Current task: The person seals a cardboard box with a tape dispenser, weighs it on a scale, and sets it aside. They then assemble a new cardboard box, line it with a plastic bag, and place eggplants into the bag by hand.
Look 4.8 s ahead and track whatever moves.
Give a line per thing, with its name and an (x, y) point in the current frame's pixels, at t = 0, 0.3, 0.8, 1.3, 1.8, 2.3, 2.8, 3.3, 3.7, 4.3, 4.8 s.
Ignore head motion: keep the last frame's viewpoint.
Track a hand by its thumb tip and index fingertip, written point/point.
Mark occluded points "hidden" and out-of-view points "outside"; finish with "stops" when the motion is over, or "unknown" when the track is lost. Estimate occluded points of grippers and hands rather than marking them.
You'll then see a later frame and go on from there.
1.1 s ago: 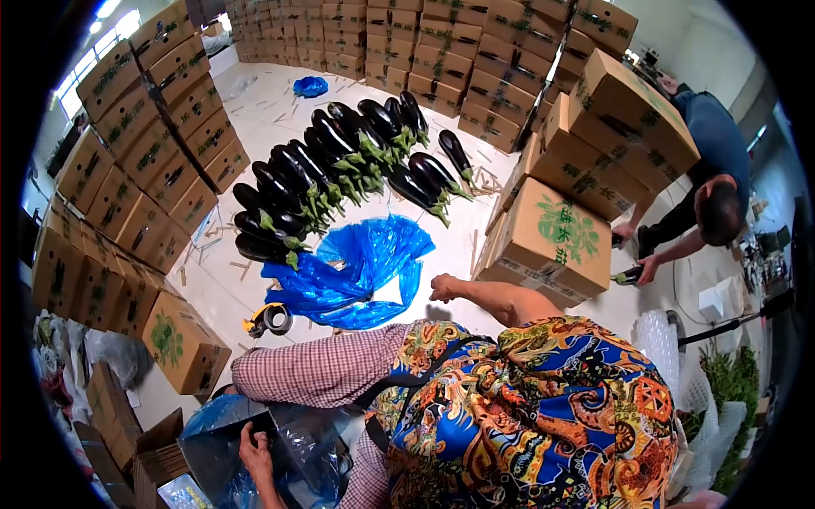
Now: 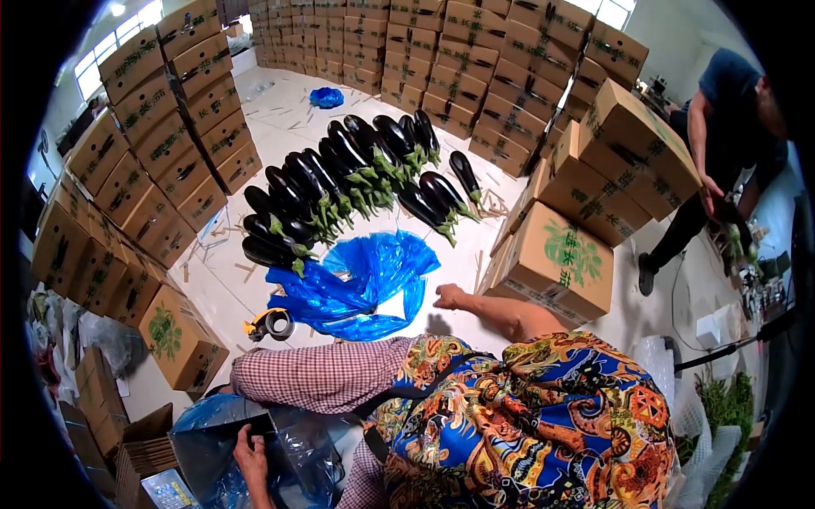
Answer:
left hand: (257, 439)/(249, 428) (259, 440)/(250, 429) (257, 440)/(248, 428) (258, 441)/(251, 429) (262, 436)/(252, 424) (260, 441)/(250, 430) (260, 443)/(252, 432) (252, 434)/(249, 425) (200, 505)/(189, 494) outside (500, 501)/(500, 501)
right hand: (434, 306)/(438, 294) (431, 317)/(434, 303) (507, 239)/(508, 228) (493, 251)/(493, 242) (481, 125)/(504, 89) (454, 112)/(468, 99) (411, 310)/(419, 303) (412, 289)/(407, 285) (250, 415)/(239, 407) (298, 437)/(289, 446) (280, 435)/(277, 433)

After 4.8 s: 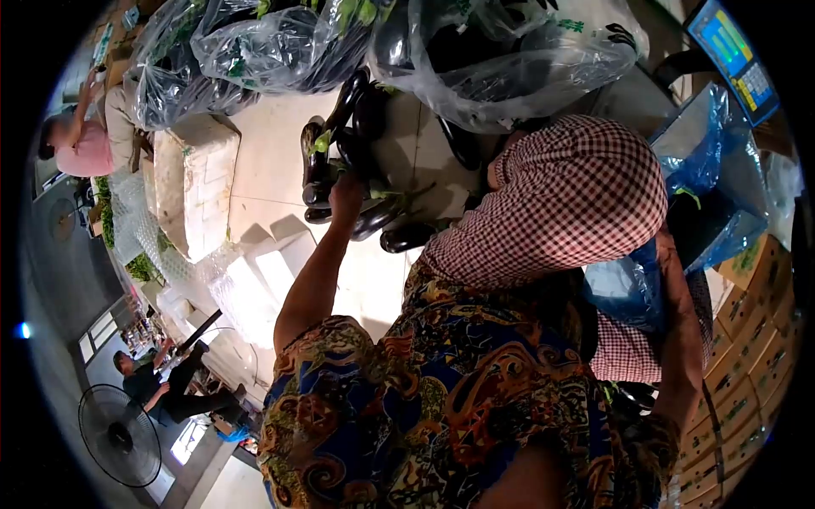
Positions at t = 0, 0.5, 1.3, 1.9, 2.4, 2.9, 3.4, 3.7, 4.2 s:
long dark purple eggplant: (313, 150) (313, 140) (502, 17) (726, 300) (722, 296) (725, 308) (720, 290) (678, 248) (642, 207)
glossy black eggplant: (688, 252) (688, 252) (688, 252) (688, 252) (688, 252) (630, 202) (623, 178) (612, 181) (616, 189)
left hand: (358, 182)/(355, 179) (336, 134)/(323, 128) (421, 118)/(437, 81) (731, 243)/(742, 237) (748, 270)/(742, 250) (664, 222)/(679, 201) (661, 183)/(663, 172) (653, 179)/(654, 169) (655, 185)/(655, 172)
right hand: (649, 231)/(649, 220) (656, 249)/(656, 242) (647, 230)/(648, 224) (717, 297)/(710, 266) (728, 280)/(713, 264) (745, 293)/(732, 265) (740, 272)/(720, 249) (700, 216)/(683, 204) (636, 205)/(641, 201)

